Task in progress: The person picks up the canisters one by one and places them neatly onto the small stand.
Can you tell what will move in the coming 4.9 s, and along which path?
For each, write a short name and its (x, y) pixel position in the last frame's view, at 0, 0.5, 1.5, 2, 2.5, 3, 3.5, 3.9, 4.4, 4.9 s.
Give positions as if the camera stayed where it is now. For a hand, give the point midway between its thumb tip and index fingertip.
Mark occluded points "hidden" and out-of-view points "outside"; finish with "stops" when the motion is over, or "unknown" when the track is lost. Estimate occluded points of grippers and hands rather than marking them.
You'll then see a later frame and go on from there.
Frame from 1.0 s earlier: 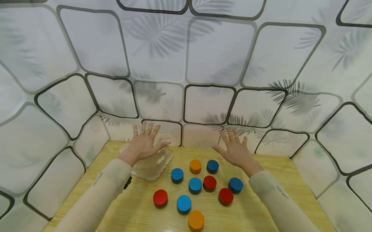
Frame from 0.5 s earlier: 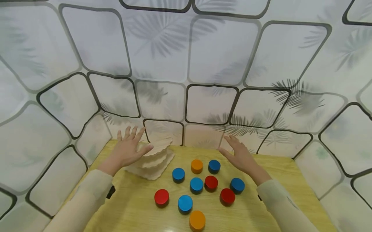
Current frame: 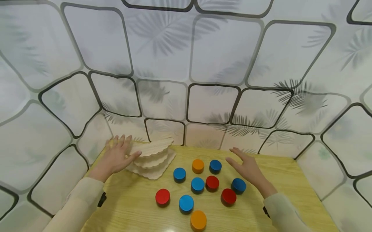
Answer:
round blue canister: (238, 186) (238, 186) (238, 185) (239, 185) (239, 182) (233, 174) (221, 167) (209, 162) (195, 157) (179, 153)
right hand: (228, 153) (232, 162) (238, 180) (237, 182) (237, 179) (231, 171) (219, 165) (207, 160) (193, 155) (177, 151)

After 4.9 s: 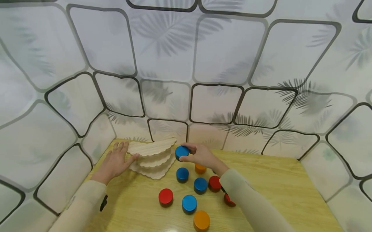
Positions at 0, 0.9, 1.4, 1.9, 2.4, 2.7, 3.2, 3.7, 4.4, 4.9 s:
round blue canister: (182, 153) (161, 145) (152, 144) (147, 143) (142, 141) (138, 142) stops
right hand: (180, 151) (158, 143) (150, 141) (145, 140) (140, 138) (136, 138) (134, 138) (136, 137) (170, 138) (194, 149)

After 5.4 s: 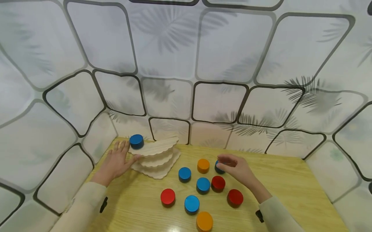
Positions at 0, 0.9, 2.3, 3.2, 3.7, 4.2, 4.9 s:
round red canister: (235, 198) (235, 198) (235, 198) (235, 189) (228, 178) (216, 168) (197, 156)
right hand: (217, 161) (234, 186) (233, 195) (232, 186) (225, 176) (214, 166) (195, 154)

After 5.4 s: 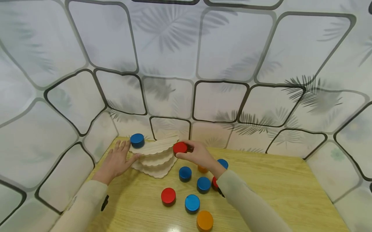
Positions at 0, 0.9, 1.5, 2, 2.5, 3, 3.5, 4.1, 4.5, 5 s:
round red canister: (180, 149) (161, 142) (152, 142) stops
right hand: (177, 148) (157, 143) (150, 142) (149, 141) (149, 140) (149, 139) (154, 137) (181, 145) (197, 155) (212, 167)

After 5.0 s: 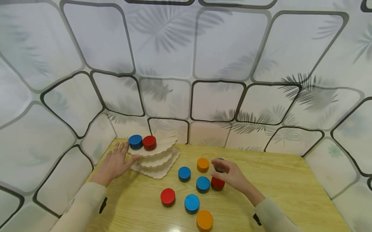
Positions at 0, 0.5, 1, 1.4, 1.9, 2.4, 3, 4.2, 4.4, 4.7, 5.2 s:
round red canister: (217, 184) (217, 184) (217, 184) (218, 182) (217, 182) (217, 180) (208, 169) (180, 148) (177, 145) (173, 142) (168, 140)
right hand: (211, 166) (216, 174) (217, 178) (217, 179) (217, 180) (216, 178) (207, 167) (180, 147) (176, 145) (172, 141) (168, 139)

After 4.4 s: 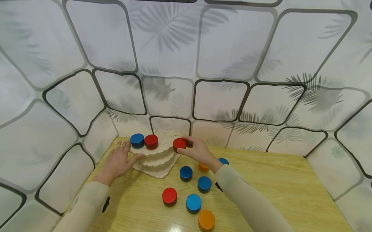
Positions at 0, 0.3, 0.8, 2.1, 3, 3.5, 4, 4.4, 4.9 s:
round red canister: (180, 145) (175, 141) (171, 140) (164, 138) stops
right hand: (178, 144) (174, 140) (170, 138) (163, 138) (171, 140) (188, 152) (197, 164) (202, 172) (203, 177)

